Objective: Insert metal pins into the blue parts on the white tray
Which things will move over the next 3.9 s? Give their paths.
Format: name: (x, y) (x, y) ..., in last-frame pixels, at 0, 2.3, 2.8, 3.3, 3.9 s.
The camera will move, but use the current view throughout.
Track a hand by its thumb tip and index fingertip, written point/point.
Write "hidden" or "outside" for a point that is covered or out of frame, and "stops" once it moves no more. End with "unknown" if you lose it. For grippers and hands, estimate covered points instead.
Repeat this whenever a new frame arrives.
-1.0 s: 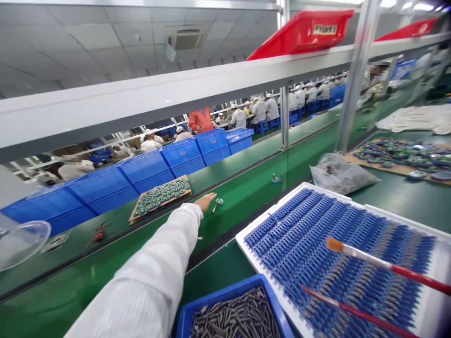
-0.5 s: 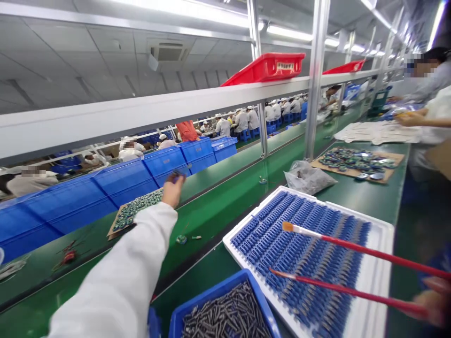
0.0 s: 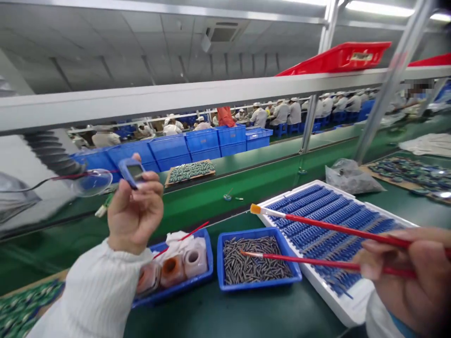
small green circuit board in blue casing with wires: (133, 173) (143, 317) (145, 317) (150, 318) (141, 337)
red paintbrush with wide tip: (345, 230) (225, 256) hidden hidden (209, 208)
red paintbrush with fine tip: (331, 264) (233, 259) hidden hidden (212, 231)
left hand: (121, 173)/(134, 157) (119, 328)/(150, 290) (122, 327)/(152, 290) (136, 328)/(152, 296) outside/(148, 310)
right hand: (413, 247)/(386, 245) (216, 254)/(207, 276) unknown

